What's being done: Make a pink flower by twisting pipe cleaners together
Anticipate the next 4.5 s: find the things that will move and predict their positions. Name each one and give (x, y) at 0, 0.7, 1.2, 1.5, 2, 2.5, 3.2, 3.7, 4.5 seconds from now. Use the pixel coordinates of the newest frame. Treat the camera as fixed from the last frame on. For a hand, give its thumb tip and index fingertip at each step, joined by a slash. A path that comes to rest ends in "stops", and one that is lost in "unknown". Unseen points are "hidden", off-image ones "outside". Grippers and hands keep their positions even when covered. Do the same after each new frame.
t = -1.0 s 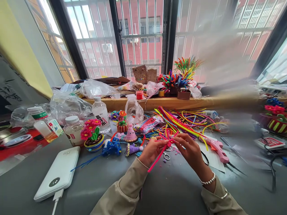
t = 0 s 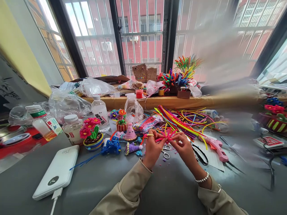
left hand: (168, 138)/(157, 137) (168, 137)/(156, 135) (166, 136)/(156, 134) (167, 138)/(158, 134) (167, 137)/(158, 135) (162, 133)/(161, 131) (165, 135)/(160, 128) (165, 136)/(160, 131) (167, 137)/(159, 132)
right hand: (170, 140)/(171, 142) (171, 139)/(170, 142) (173, 137)/(171, 139) (172, 139)/(168, 140) (171, 141)/(167, 140) (178, 136)/(177, 135) (169, 141)/(168, 140) (173, 137)/(173, 138) (175, 137)/(176, 137)

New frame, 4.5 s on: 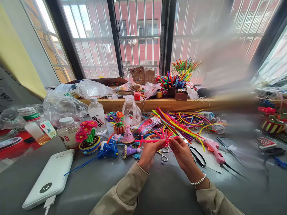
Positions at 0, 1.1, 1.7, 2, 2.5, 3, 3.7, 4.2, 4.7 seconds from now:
right hand: (173, 139)/(175, 139) (171, 144)/(170, 141) (172, 144)/(168, 140) (172, 144)/(166, 139) (171, 145)/(165, 140) (172, 145)/(166, 141) (171, 141)/(170, 141) stops

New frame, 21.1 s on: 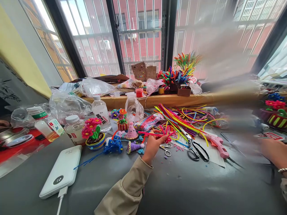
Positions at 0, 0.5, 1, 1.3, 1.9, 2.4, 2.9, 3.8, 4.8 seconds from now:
hot pink pipe cleaner bundle: (165, 135) (165, 135) (159, 132) (153, 129) (155, 130) stops
light pink flower with green stem: hidden hidden (201, 121) (166, 136) hidden hidden hidden hidden hidden
left hand: (168, 135)/(160, 132) (168, 134)/(160, 132) (163, 132)/(155, 130) (157, 128)/(149, 128) (158, 128)/(152, 128) stops

